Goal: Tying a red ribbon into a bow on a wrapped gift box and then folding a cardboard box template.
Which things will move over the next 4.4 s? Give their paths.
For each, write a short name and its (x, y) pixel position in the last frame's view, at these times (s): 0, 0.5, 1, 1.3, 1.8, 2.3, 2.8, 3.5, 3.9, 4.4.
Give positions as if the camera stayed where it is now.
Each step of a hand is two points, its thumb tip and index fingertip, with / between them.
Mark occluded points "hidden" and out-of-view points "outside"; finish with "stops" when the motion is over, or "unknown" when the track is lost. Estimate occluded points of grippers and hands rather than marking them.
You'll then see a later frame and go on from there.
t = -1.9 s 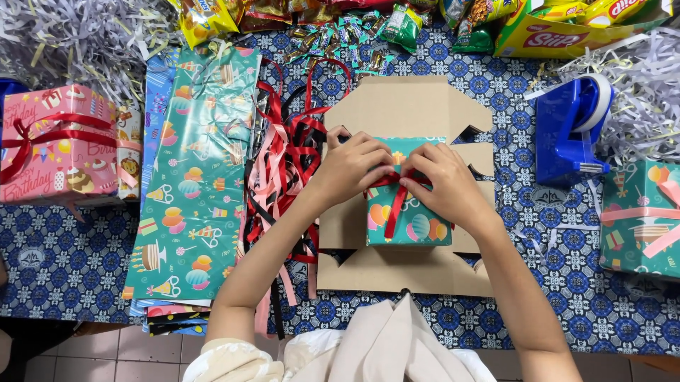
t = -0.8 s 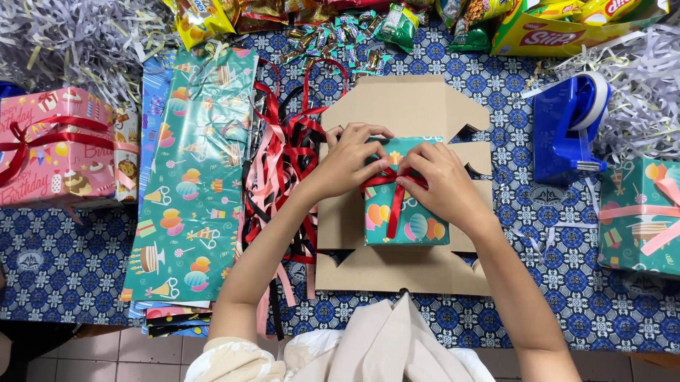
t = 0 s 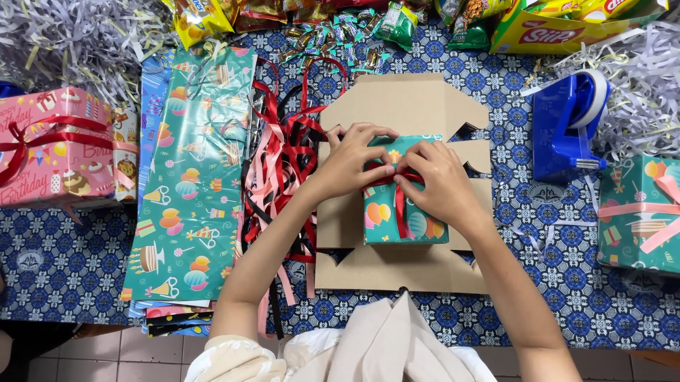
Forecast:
left hand: (394, 169)/(383, 167) (389, 164)/(378, 165) (393, 160)/(390, 143) (408, 193)/(395, 185) (402, 202)/(401, 174) (400, 209)/(406, 166) (402, 221)/(405, 166) (398, 217)/(413, 191) (396, 227)/(410, 197) (394, 231)/(408, 201)
right hand: (399, 178)/(402, 170) (397, 177)/(400, 172) (406, 171)/(406, 157) (428, 176)/(431, 175) (427, 211)/(426, 212) (424, 206)/(421, 200) (429, 196)/(448, 213) (420, 164)/(417, 153) (419, 154)/(419, 148) (422, 157)/(419, 147)

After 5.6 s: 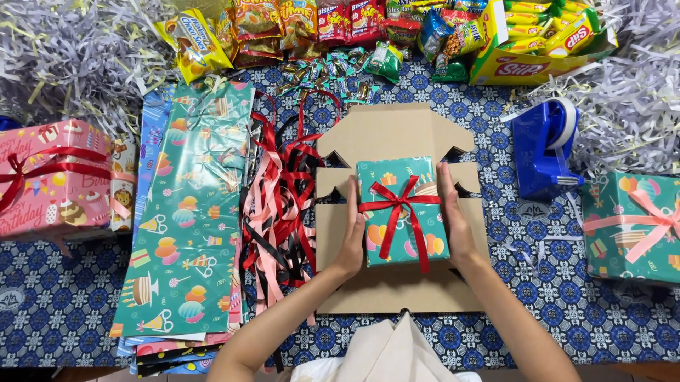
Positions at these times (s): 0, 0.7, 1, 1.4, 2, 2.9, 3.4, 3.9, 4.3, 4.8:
teal wrapped gift box with red bow: (402, 210) (397, 211) (397, 210) (425, 202) (612, 202) outside outside outside outside outside
red satin ribbon: (401, 202) (400, 209) (404, 211) (445, 208) outside outside outside outside outside outside
left hand: (361, 212)/(351, 179) (356, 213)/(351, 180) (355, 210)/(348, 180) (382, 201)/(366, 169) (553, 190)/(524, 138) outside outside/(668, 175) outside/(666, 176) outside/(666, 176) outside/(654, 203)
right hand: (456, 189)/(446, 163) (435, 205)/(440, 172) (433, 202)/(438, 170) (465, 191)/(465, 158) (674, 190)/(664, 137) outside outside outside outside outside

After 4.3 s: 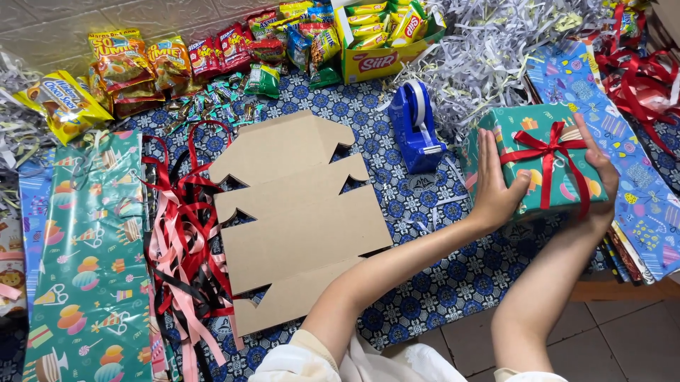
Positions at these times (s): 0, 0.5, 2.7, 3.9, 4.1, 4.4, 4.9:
teal wrapped gift box with red bow: (544, 160) (538, 156) (450, 167) stops
red satin ribbon: (550, 149) (548, 146) (460, 164) stops
left hand: (525, 173)/(489, 132) (529, 199)/(487, 156) (304, 208)/(291, 179) (263, 179)/(241, 157) (265, 178)/(236, 157) (262, 175)/(229, 157) (259, 162)/(232, 143)
right hand: (589, 157)/(576, 117) (641, 164)/(620, 127) (512, 192)/(498, 164) (277, 153)/(276, 130) (290, 144)/(294, 120) (309, 135)/(318, 113) (311, 135)/(321, 113)

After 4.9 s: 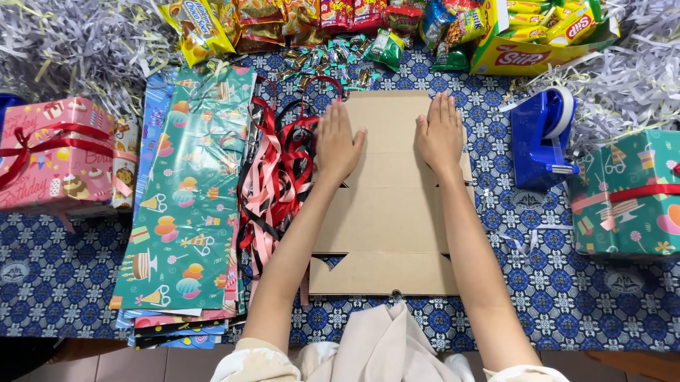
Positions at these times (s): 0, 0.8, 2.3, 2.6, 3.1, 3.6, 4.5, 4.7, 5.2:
left hand: (362, 132)/(341, 106) (354, 140)/(332, 116) (352, 142)/(329, 116) (352, 142)/(329, 115) (335, 132)/(305, 106) (321, 130)/(306, 108) (316, 145)/(313, 140) (311, 150)/(314, 143) (322, 181)/(316, 176)
right hand: (421, 118)/(438, 97) (406, 122)/(415, 92) (384, 109)/(385, 90) (390, 105)/(386, 92) (389, 102)/(388, 101) (393, 91)/(390, 94) (408, 83)/(400, 85) (413, 83)/(405, 85) (422, 83)/(414, 85)

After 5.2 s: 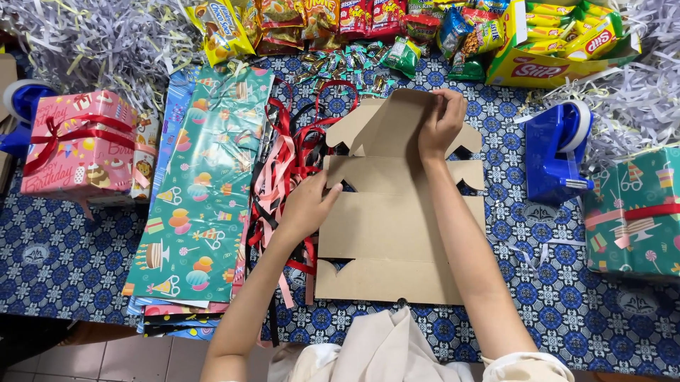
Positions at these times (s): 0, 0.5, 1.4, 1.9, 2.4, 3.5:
flat cardboard box template: (401, 196) (400, 195) (398, 184) (395, 177) (394, 130) (401, 133)
left hand: (337, 186)/(330, 181) (345, 203)/(345, 185) (333, 204)/(342, 206) (323, 196)/(332, 197) (333, 149)/(342, 148) (345, 143)/(329, 118)
right hand: (441, 93)/(433, 95) (446, 92)/(438, 92) (452, 60)/(444, 59) (446, 44)/(441, 45) (418, 81)/(421, 59) (391, 159)/(400, 131)

